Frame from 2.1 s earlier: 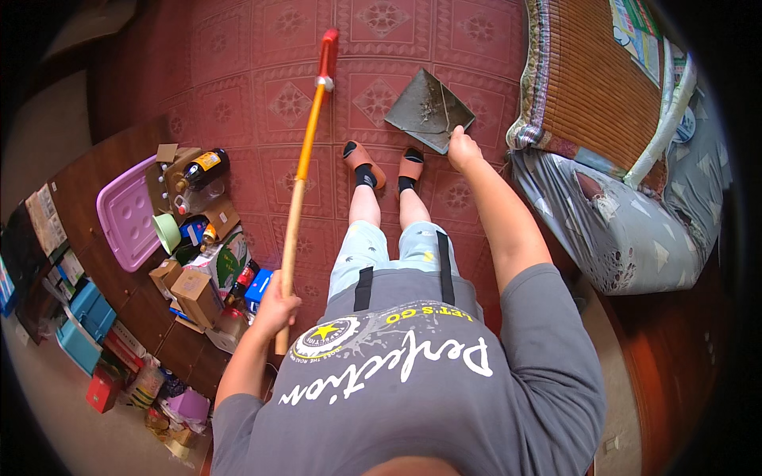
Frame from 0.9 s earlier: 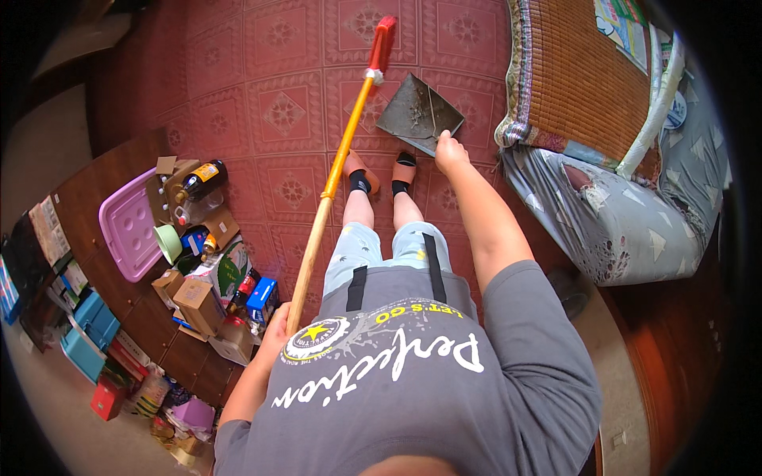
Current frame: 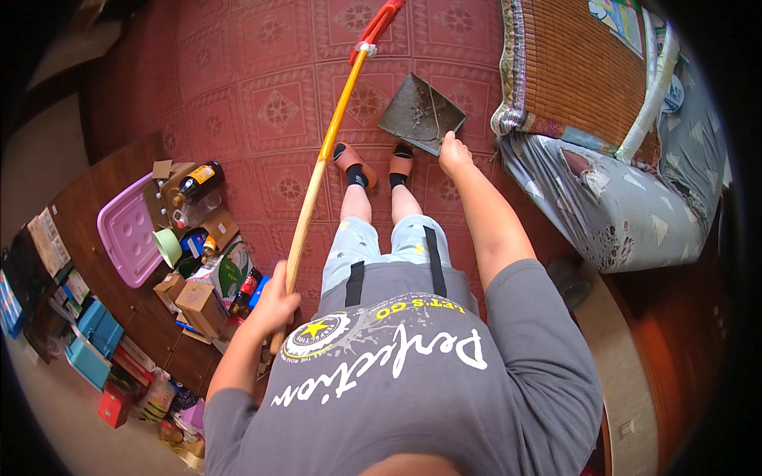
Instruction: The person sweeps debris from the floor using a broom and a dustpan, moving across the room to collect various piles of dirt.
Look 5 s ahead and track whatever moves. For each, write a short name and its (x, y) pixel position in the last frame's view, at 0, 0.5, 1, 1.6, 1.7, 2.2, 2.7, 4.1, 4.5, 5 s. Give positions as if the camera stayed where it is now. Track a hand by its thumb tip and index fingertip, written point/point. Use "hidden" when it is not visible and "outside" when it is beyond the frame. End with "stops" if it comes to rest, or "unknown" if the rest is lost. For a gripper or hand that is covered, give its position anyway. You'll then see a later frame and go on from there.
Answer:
red broom with yellow wooden handle: (326, 150) (345, 168) (348, 170) (360, 151) (369, 161) (318, 114) (369, 168) (359, 172) (316, 145) (376, 186)
gray metal dustpan: (421, 114) (423, 115) (430, 120) (434, 123) (435, 124) (437, 123) (441, 127) (440, 132) (448, 135) (453, 137)
left hand: (300, 295)/(296, 270) (295, 339)/(294, 312) (317, 315)/(315, 289) (323, 300)/(322, 272) (320, 308)/(320, 282) (285, 263)/(282, 231) (294, 314)/(300, 289) (293, 336)/(297, 308) (290, 289)/(286, 259) (303, 335)/(308, 310)
right hand: (447, 147)/(450, 143) (450, 150)/(452, 145) (464, 162)/(466, 157) (462, 166)/(465, 162) (462, 166)/(464, 162) (458, 165)/(461, 160) (456, 165)/(460, 160) (466, 175)/(468, 171) (473, 180)/(480, 178) (477, 183)/(485, 181)

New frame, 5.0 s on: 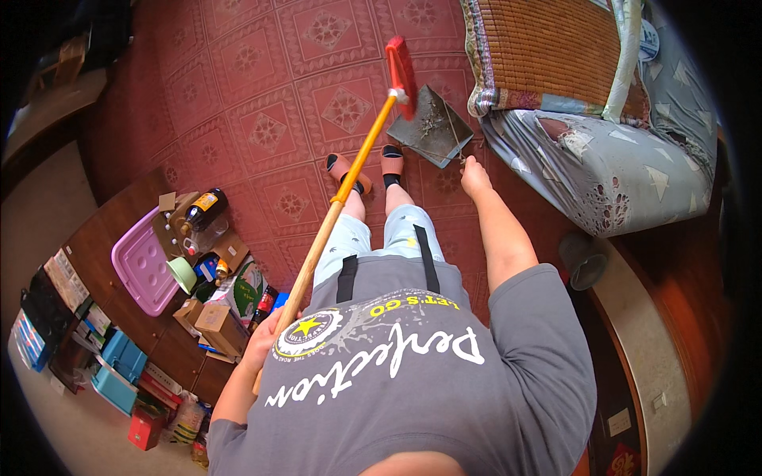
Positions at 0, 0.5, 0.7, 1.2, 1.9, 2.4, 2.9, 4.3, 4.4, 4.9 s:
red broom with yellow wooden handle: (346, 187) (340, 167) (369, 181) (356, 156) (319, 160) (321, 228) (314, 166) (374, 185) (366, 214) (323, 278)
gray metal dustpan: (431, 127) (440, 138) (439, 139) (439, 138) (443, 175) (438, 187) (429, 205) (424, 212) (422, 212) (418, 212)
left hand: (293, 334)/(298, 311) (311, 298)/(311, 270) (304, 311)/(310, 288) (317, 288)/(317, 261) (265, 255)/(266, 242) (257, 317)/(259, 296) (270, 252)/(269, 239) (317, 250)/(317, 242) (299, 288)/(301, 279) (295, 359)/(296, 347)
right hand: (463, 170)/(470, 166) (469, 181)/(476, 178) (468, 185)/(475, 182) (464, 189)/(471, 185) (460, 217)/(468, 215) (453, 220)/(461, 219) (435, 246)/(443, 245) (429, 251)/(436, 249) (428, 251)/(435, 249) (433, 245)/(440, 242)

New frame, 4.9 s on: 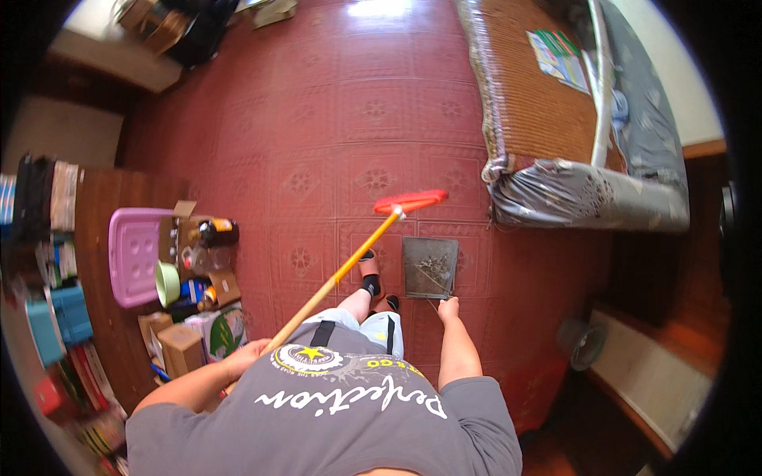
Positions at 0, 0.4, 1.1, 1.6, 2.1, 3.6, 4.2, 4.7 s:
red broom with yellow wooden handle: (344, 269) (284, 293) (265, 245) (230, 167) (289, 60) outside outside outside
gray metal dustpan: (430, 267) (423, 280) (432, 291) (407, 242) (424, 115) (434, 71) (434, 78) (436, 78)
left hand: (282, 359)/(285, 352) (278, 389)/(273, 377) (242, 323)/(248, 317) (206, 247)/(213, 242) (232, 120)/(234, 117) outside outside outside
right hand: (442, 300)/(449, 299) (450, 308)/(453, 310) (469, 310)/(466, 316) (465, 267)/(460, 275) (454, 128)/(449, 136) (444, 80)/(448, 92) (440, 95)/(445, 105) (441, 95)/(447, 104)

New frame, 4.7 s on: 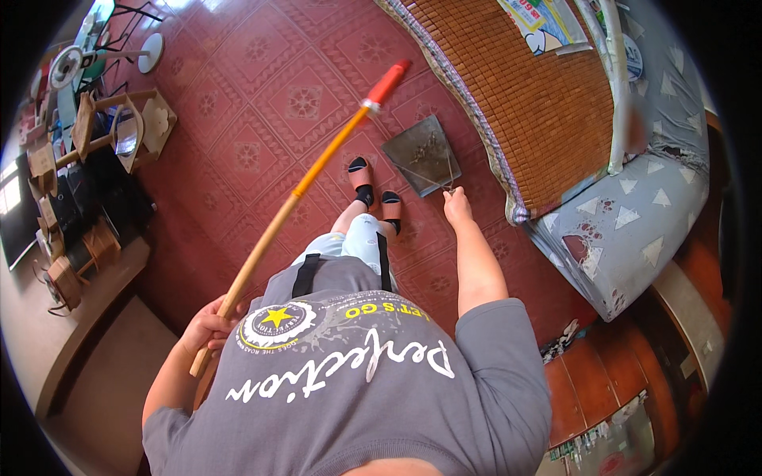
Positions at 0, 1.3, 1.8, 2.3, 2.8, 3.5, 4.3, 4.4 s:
red broom with yellow wooden handle: (298, 192) (262, 208) (334, 220) (284, 275) (206, 297) (203, 268) (137, 247) (130, 235)
gray metal dustpan: (423, 156) (427, 164) (434, 189) (425, 191) (391, 182) (304, 177) (263, 139) (253, 123)
left hand: (232, 329)/(238, 307) (241, 328)/(239, 314) (308, 325)/(304, 307) (279, 372)/(277, 359) (245, 359)/(239, 351) (217, 343)/(216, 333) (167, 331)/(170, 325) (161, 321)/(163, 315)
right hand: (445, 192)/(454, 195) (450, 206)/(458, 205) (454, 230)/(461, 227) (454, 215)/(457, 214) (416, 194)/(426, 192) (333, 185)/(346, 180) (278, 101)/(295, 96) (269, 88)/(287, 84)

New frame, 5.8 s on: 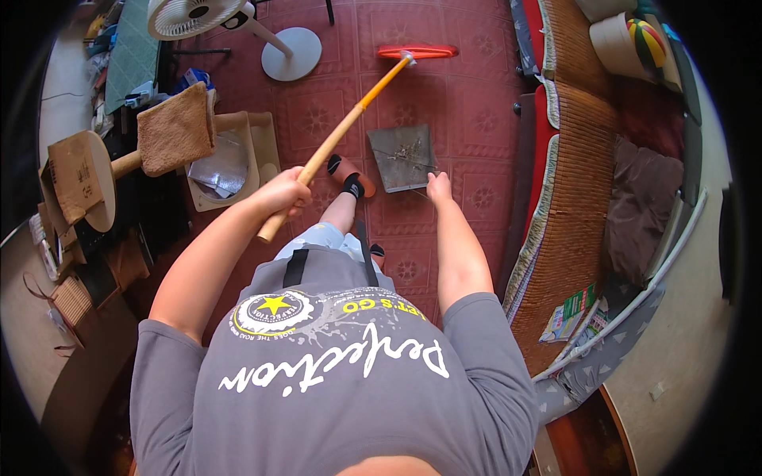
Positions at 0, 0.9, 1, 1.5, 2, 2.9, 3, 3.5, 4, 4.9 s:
red broom with yellow wooden handle: (348, 121) (329, 126) (336, 143) (300, 97) (337, 153) (323, 154) (337, 158) (299, 195) (320, 267) (253, 348)
gray metal dustpan: (401, 158) (405, 155) (406, 157) (407, 157) (410, 160) (413, 159) (413, 159) (410, 170) (401, 190) (327, 233)
left hand: (311, 202)/(312, 185) (279, 225)/(279, 206) (279, 245)/(280, 226) (242, 206)/(241, 187) (241, 237)/(254, 228) (270, 268)/(271, 254) (260, 263)/(267, 253) (263, 313)/(263, 295) (296, 343)/(300, 337) (276, 411)/(272, 404)
right hand: (429, 173)/(438, 177) (431, 193)/(438, 197) (429, 198)/(437, 202) stops

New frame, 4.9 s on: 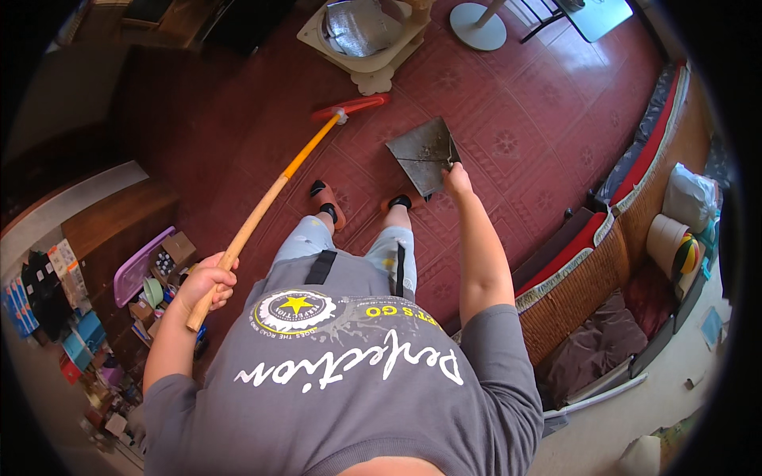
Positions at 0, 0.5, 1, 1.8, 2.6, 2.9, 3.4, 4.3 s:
red broom with yellow wooden handle: (283, 178) (209, 218) (176, 226) (110, 210) (72, 153) (65, 127) (56, 108) (67, 49)
gray metal dustpan: (424, 155) (350, 145) (277, 144) (184, 117) (142, 95) (144, 88) (96, 78) hidden
left hand: (234, 280)/(234, 266) (194, 297)/(195, 288) (185, 300)/(187, 294) (111, 268)/(115, 260) (56, 199)/(61, 195) (51, 168)/(54, 164) (46, 135)/(50, 131) (53, 74)/(56, 72)
right hand: (443, 170)/(453, 170) (386, 158)/(399, 154) (307, 131)/(322, 130) (210, 106)/(213, 104) (161, 96)/(165, 89) (157, 97)/(162, 91) (98, 72)/(99, 65) unknown

